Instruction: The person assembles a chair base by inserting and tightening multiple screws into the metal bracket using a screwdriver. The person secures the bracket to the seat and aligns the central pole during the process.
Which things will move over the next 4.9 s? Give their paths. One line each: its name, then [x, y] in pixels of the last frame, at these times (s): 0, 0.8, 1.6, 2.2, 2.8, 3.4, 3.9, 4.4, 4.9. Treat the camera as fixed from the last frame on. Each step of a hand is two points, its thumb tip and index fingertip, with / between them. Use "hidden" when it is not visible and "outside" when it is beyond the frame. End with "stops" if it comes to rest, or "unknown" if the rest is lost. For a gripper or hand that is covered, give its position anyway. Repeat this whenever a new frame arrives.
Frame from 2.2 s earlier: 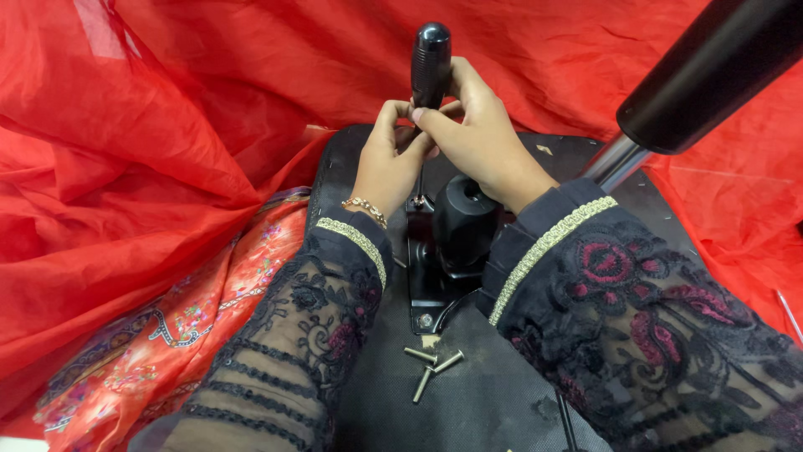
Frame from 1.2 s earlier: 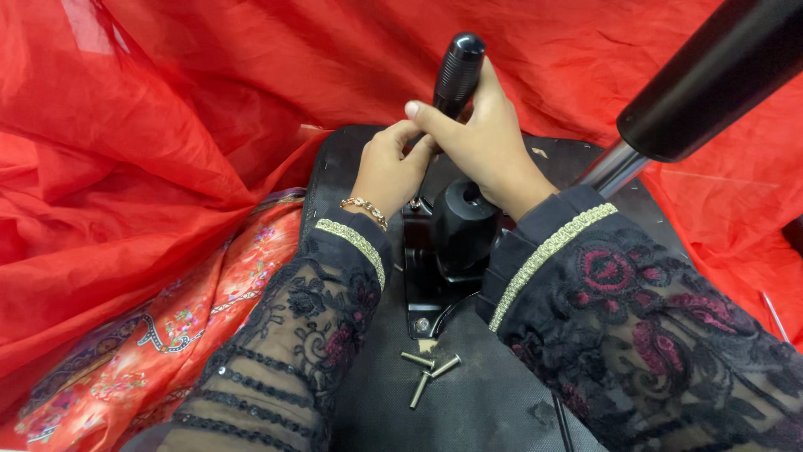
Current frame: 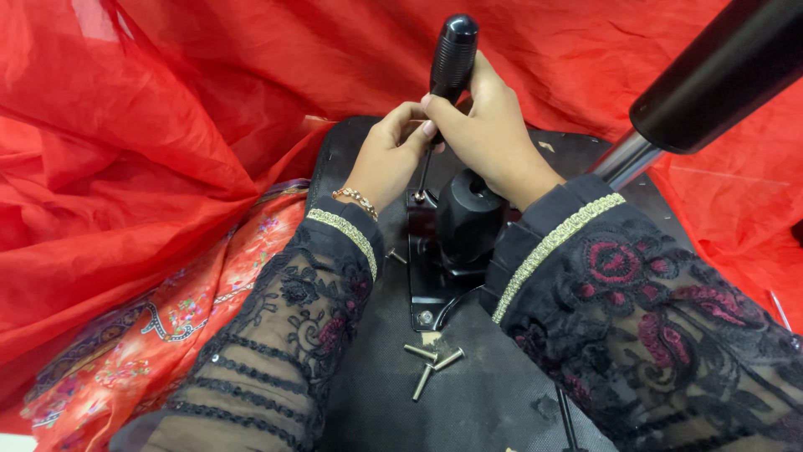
large black-handled screwdriver: [448, 85] [441, 93] [426, 83] [430, 84] [437, 88] [427, 87] [414, 93] [419, 92] [410, 94]
left hand: [437, 120]/[446, 114] [438, 142]/[431, 124] [432, 123]/[442, 112] [429, 133]/[432, 123] [433, 132]/[437, 121] [428, 131]/[430, 121] [423, 135]/[419, 114] [428, 139]/[426, 123] [416, 129]/[419, 122]
right hand: [428, 100]/[442, 74] [408, 119]/[440, 91] [415, 116]/[414, 90] [416, 117]/[417, 99] [426, 119]/[426, 98] [411, 117]/[422, 105] [411, 128]/[415, 111] [410, 130]/[418, 112] [414, 127]/[411, 106]

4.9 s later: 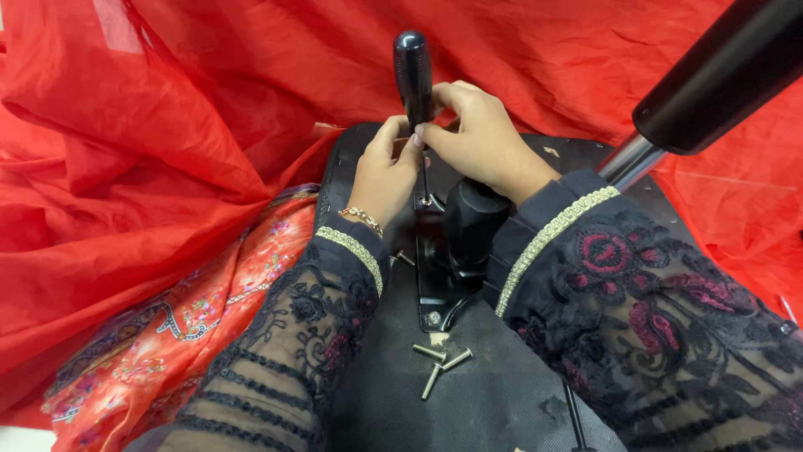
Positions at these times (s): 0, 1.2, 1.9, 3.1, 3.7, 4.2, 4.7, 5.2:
large black-handled screwdriver: [418, 98] [419, 106] [419, 104] [429, 104] [432, 101] [447, 105] [457, 98] [456, 93]
left hand: [423, 132]/[426, 125] [422, 147]/[430, 139] [431, 147]/[430, 132] [434, 152]/[425, 114] [426, 151]/[421, 133] [416, 202]/[412, 182] [419, 207]/[419, 197] [422, 205]/[420, 195]
right hand: [421, 131]/[418, 110] [404, 137]/[411, 110] [418, 136]/[422, 108] [416, 132]/[424, 112] [417, 133]/[428, 104] [407, 136]/[446, 126] [436, 106]/[449, 104] [428, 104]/[448, 109]

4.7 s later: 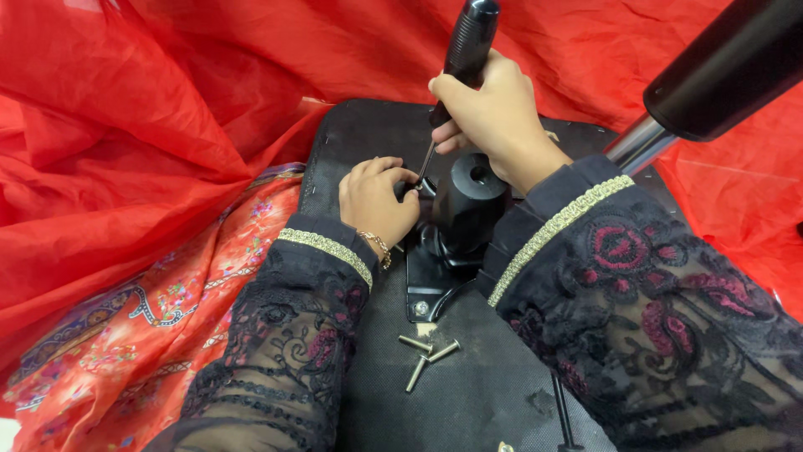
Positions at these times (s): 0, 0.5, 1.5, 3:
large black-handled screwdriver: [459, 73] [458, 67] [471, 69] [796, 409]
left hand: [414, 194]/[414, 182] [416, 191]/[414, 181] [406, 184]/[411, 171] [418, 278]/[411, 253]
right hand: [436, 80]/[449, 79] [426, 79]/[448, 85] [446, 81]/[463, 74] [703, 386]/[730, 355]

